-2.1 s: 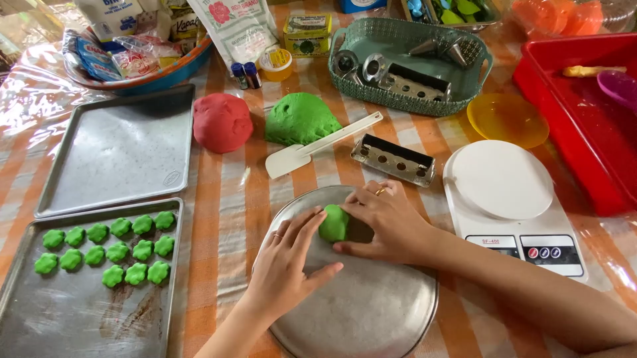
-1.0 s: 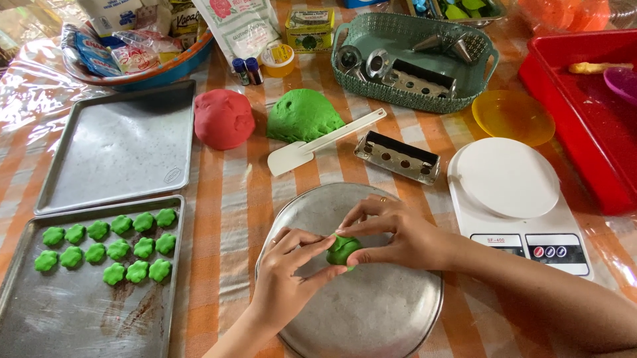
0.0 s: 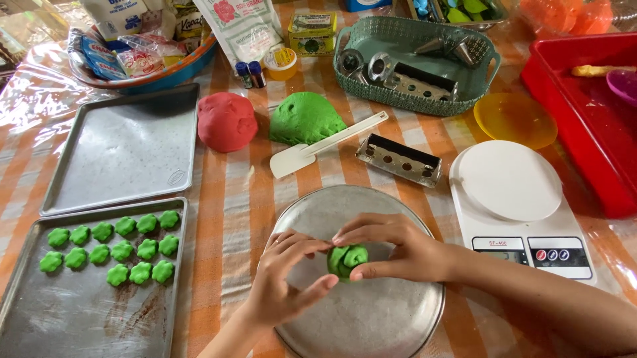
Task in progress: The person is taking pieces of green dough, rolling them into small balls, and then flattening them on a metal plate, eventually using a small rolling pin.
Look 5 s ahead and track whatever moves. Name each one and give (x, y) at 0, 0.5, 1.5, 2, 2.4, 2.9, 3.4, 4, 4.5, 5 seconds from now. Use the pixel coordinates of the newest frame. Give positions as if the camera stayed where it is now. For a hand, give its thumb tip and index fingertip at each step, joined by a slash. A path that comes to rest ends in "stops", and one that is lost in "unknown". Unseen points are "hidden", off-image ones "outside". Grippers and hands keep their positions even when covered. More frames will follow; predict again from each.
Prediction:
small green dough ball: (347, 261) (346, 264) (346, 263) (347, 269) (340, 265) (339, 268) (340, 263) (332, 276) (344, 270) (344, 271)
left hand: (338, 279)/(331, 251) (342, 286)/(330, 250) (343, 274)/(338, 254) (337, 281)/(335, 256) (345, 300)/(332, 248) (341, 280)/(337, 253) (337, 265)/(331, 262) (331, 281)/(332, 253) (340, 296)/(320, 255) (342, 293)/(318, 257)
right hand: (354, 282)/(333, 248) (363, 259)/(352, 250) (355, 276)/(340, 259) (367, 287)/(358, 263) (362, 292)/(338, 245) (346, 275)/(342, 258) (343, 261)/(338, 257) (352, 302)/(366, 273) (351, 300)/(333, 253) (345, 285)/(334, 238)

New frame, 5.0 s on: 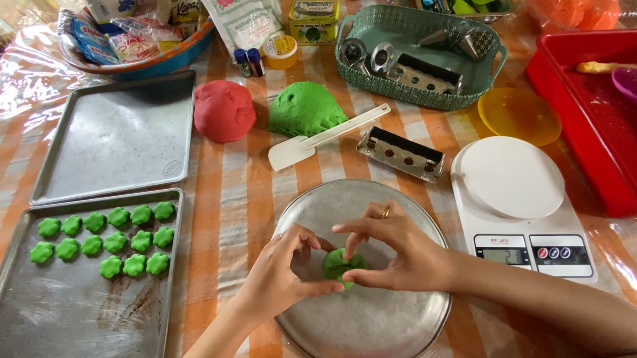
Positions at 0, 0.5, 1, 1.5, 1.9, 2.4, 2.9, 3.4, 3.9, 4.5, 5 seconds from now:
small green dough ball: (344, 267) (347, 271) (349, 267) (351, 268) (353, 269) (350, 286) (337, 276) (343, 279) (343, 281) (340, 271) (332, 262)
round metal plate: (361, 271) (361, 271) (361, 271) (361, 271) (361, 271) (362, 282) (366, 282) (366, 282) (366, 282) (373, 281) (374, 280)
left hand: (341, 290)/(317, 252) (344, 303)/(327, 254) (344, 301)/(342, 245) (353, 295)/(344, 247) (363, 302)/(334, 241) (347, 333)/(335, 248) (335, 306)/(347, 256) (357, 314)/(338, 263) (356, 317)/(342, 263) (360, 298)/(339, 238) (357, 281)/(332, 243)
right hand: (345, 282)/(335, 234) (362, 244)/(360, 236) (365, 293)/(384, 266) (352, 267)/(348, 265) (351, 253)/(336, 243) (383, 307)/(357, 267) (364, 299)/(370, 266) (340, 284)/(343, 279) (356, 293)/(334, 275) (363, 240)/(352, 227) (334, 265)/(339, 261)

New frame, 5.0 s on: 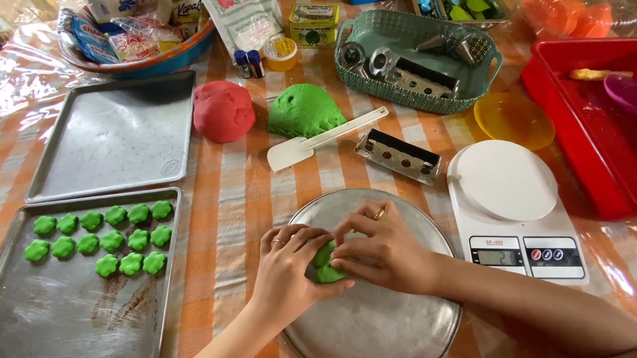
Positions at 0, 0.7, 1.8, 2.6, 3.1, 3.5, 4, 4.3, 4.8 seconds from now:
small green dough ball: (329, 262) (334, 259) (339, 247) (340, 249) (336, 250) (337, 250) (336, 249) (340, 249) (335, 256)
left hand: (354, 280)/(330, 243) (341, 284)/(330, 241) (339, 273)/(325, 233) (343, 262)/(331, 241) (329, 250)/(328, 249) (320, 254)/(324, 241) (324, 255)/(326, 233) (341, 271)/(328, 232) (341, 276)/(328, 243)
right hand: (332, 264)/(337, 261) (340, 248)/(341, 250) (344, 269)/(331, 233) (348, 250)/(343, 229) (344, 248)/(339, 247) (342, 260)/(331, 232) (347, 255)/(337, 223) (345, 276)/(328, 233) (345, 268)/(332, 246)

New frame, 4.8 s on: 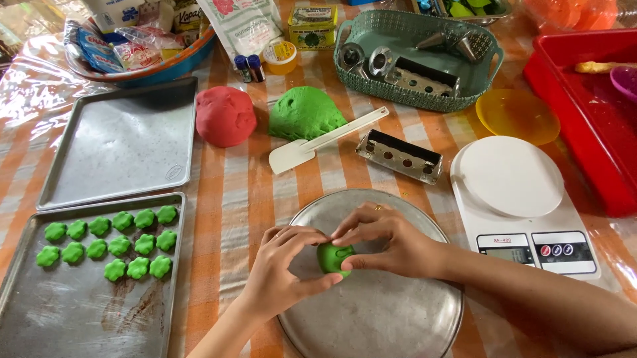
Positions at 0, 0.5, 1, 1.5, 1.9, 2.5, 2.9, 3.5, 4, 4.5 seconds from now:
small green dough ball: (335, 258) (333, 264) (337, 257) (342, 265) (343, 267) (354, 272) (339, 260) (334, 264) (336, 263) (344, 267)
left hand: (342, 277)/(329, 245) (339, 282)/(326, 254) (338, 284)/(324, 235) (344, 292)/(343, 243) (344, 291)/(341, 246) (347, 295)/(349, 248) (355, 284)/(333, 236) (354, 280)/(328, 250) (354, 280)/(327, 248) (338, 288)/(330, 224)
right hand: (345, 270)/(332, 248) (335, 270)/(338, 267) (352, 269)/(350, 247) (349, 279)/(336, 268) (341, 269)/(335, 264) (348, 285)/(353, 258) (348, 280)/(341, 241) (334, 266)/(336, 259) (336, 254)/(339, 256) (364, 291)/(338, 245)

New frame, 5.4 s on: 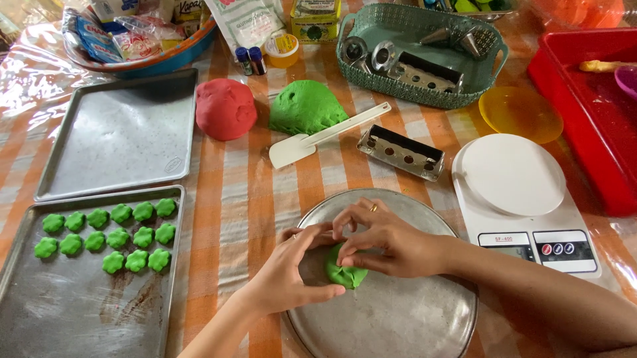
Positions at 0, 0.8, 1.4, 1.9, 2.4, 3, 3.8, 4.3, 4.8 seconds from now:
small green dough ball: (346, 266) (345, 267) (335, 264) (340, 262) (325, 247) (337, 248) (346, 267) (338, 257) (344, 257)
left hand: (342, 294)/(339, 234) (348, 296)/(337, 246) (359, 287)/(331, 244) (348, 283)/(340, 242) (319, 253)/(330, 216) (344, 270)/(323, 228) (349, 296)/(336, 236) (340, 281)/(326, 244) (349, 285)/(337, 234)
right hand: (344, 266)/(341, 269) (353, 262)/(349, 264) (342, 252)/(336, 251) (353, 222)/(349, 215) (347, 272)/(339, 222) (344, 280)/(329, 226) (351, 277)/(333, 246) (345, 266)/(347, 259) (349, 250)/(350, 254)

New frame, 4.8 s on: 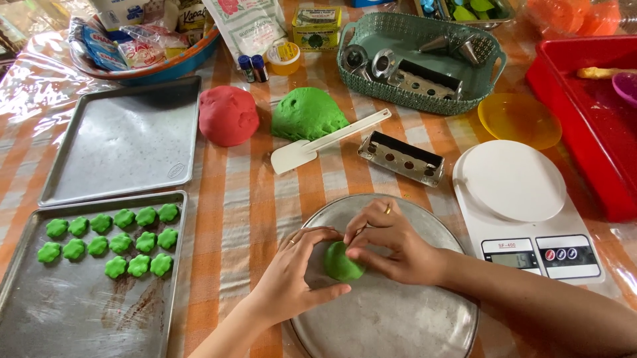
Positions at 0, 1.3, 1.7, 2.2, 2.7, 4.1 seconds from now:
left hand: (349, 290)/(337, 238) (351, 278)/(333, 252) (352, 279)/(332, 253) (363, 296)/(343, 232) (347, 279)/(329, 236) (353, 289)/(343, 245)
right hand: (349, 254)/(350, 258) (354, 253)/(341, 240) (349, 261)/(341, 246) (367, 222)/(351, 204) (354, 259)/(346, 238) (354, 281)/(345, 265)

